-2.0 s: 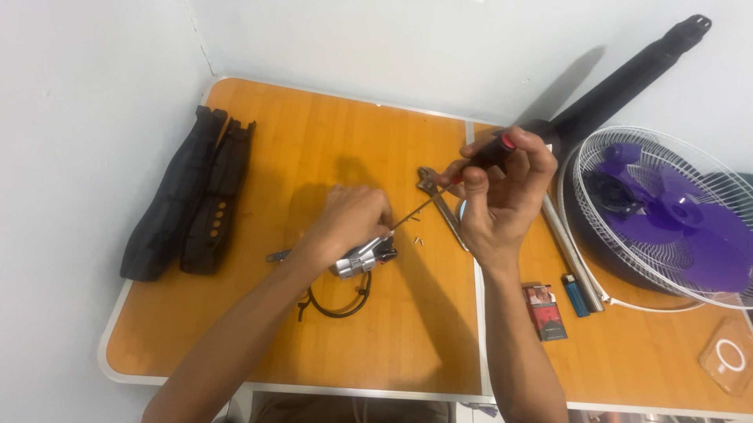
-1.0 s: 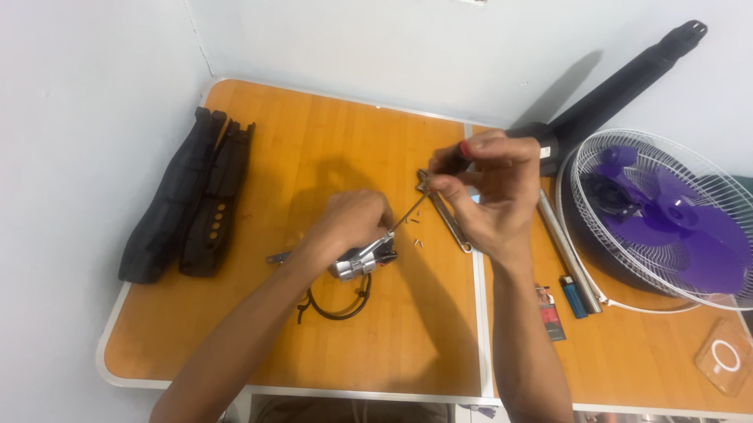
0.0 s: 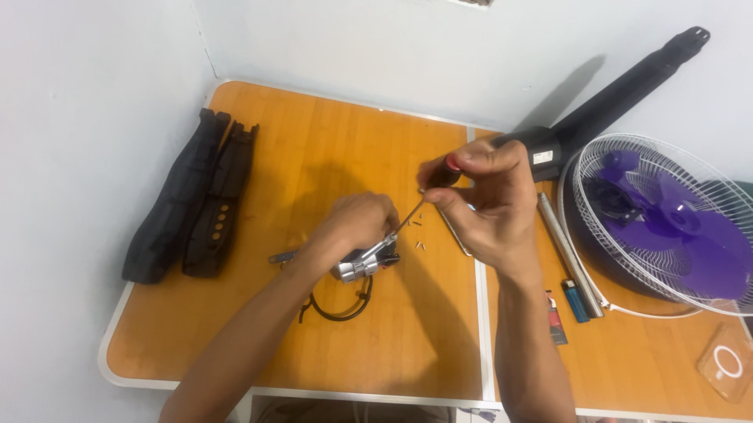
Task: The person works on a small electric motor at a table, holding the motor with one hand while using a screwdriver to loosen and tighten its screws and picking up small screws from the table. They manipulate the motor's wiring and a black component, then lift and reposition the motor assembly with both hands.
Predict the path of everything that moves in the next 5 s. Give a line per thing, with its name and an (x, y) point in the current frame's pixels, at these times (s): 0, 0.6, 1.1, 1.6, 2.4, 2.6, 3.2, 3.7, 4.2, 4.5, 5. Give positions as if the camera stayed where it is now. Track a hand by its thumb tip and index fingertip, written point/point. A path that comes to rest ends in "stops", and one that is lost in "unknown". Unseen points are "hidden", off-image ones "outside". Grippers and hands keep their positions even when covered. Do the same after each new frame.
red and black screwdriver: (428, 194) (431, 194) (432, 185) (431, 182) (415, 185) (420, 181) (412, 180) (421, 187) (423, 166) (426, 161) (430, 169)
left hand: (384, 229)/(392, 227) (391, 221)/(395, 198) (374, 249)/(366, 216) (372, 246)/(365, 214) (375, 247)/(365, 216) (374, 246)/(363, 215) (368, 264)/(366, 217) stops
right hand: (429, 185)/(465, 161) (425, 192)/(461, 160) (446, 182)/(464, 161) (442, 188)/(472, 165) (472, 187)/(462, 170) (456, 180)/(471, 162) (441, 185)/(469, 165) (475, 190)/(462, 170) (462, 180)/(467, 158) (443, 177)/(469, 161) (442, 176)/(482, 145)

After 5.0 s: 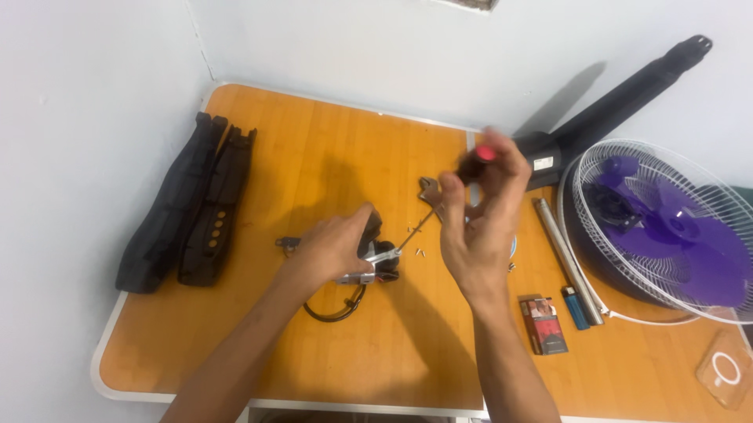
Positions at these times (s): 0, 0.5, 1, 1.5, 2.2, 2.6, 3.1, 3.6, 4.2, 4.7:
red and black screwdriver: (442, 200) (370, 148) (347, 204) (334, 212) stops
silver electric motor assembly with wiring: (364, 264) (359, 260) (359, 260) (362, 260) (351, 224) (343, 232) (319, 233) (298, 225) (286, 249) (323, 237)
left hand: (367, 272)/(365, 222) (350, 223)/(341, 194) (316, 272)/(311, 265) (361, 269)/(337, 220) (299, 199)/(321, 205) (305, 224)/(261, 178) (322, 242)/(318, 203) (284, 225)/(294, 204) (252, 225)/(314, 216) (272, 228)/(329, 213)
right hand: (444, 185)/(484, 154) (402, 165)/(400, 160) (368, 202)/(368, 198) (384, 299)/(388, 231) (356, 218)/(359, 166) (340, 230)/(332, 175) (303, 228)/(307, 176) (367, 213)/(360, 203) (319, 169)/(320, 154) (321, 192)/(314, 188)

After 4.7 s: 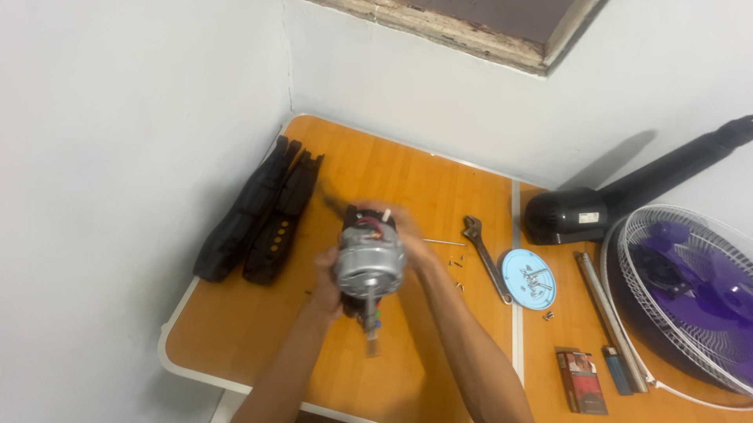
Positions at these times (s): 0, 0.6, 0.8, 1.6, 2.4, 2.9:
silver electric motor assembly with wiring: (369, 258) (417, 245) (439, 245) (450, 233) (444, 246) (419, 279)
left hand: (327, 242)/(377, 237) (396, 250)/(374, 208) (362, 213)/(376, 215) (375, 284)/(379, 292) (373, 296)/(374, 305) (380, 262)/(403, 253)
right hand: (370, 218)/(363, 214) (423, 271)/(419, 232) (461, 269)/(446, 224) (470, 250)/(447, 212) (460, 281)/(457, 223) (441, 321)/(413, 251)

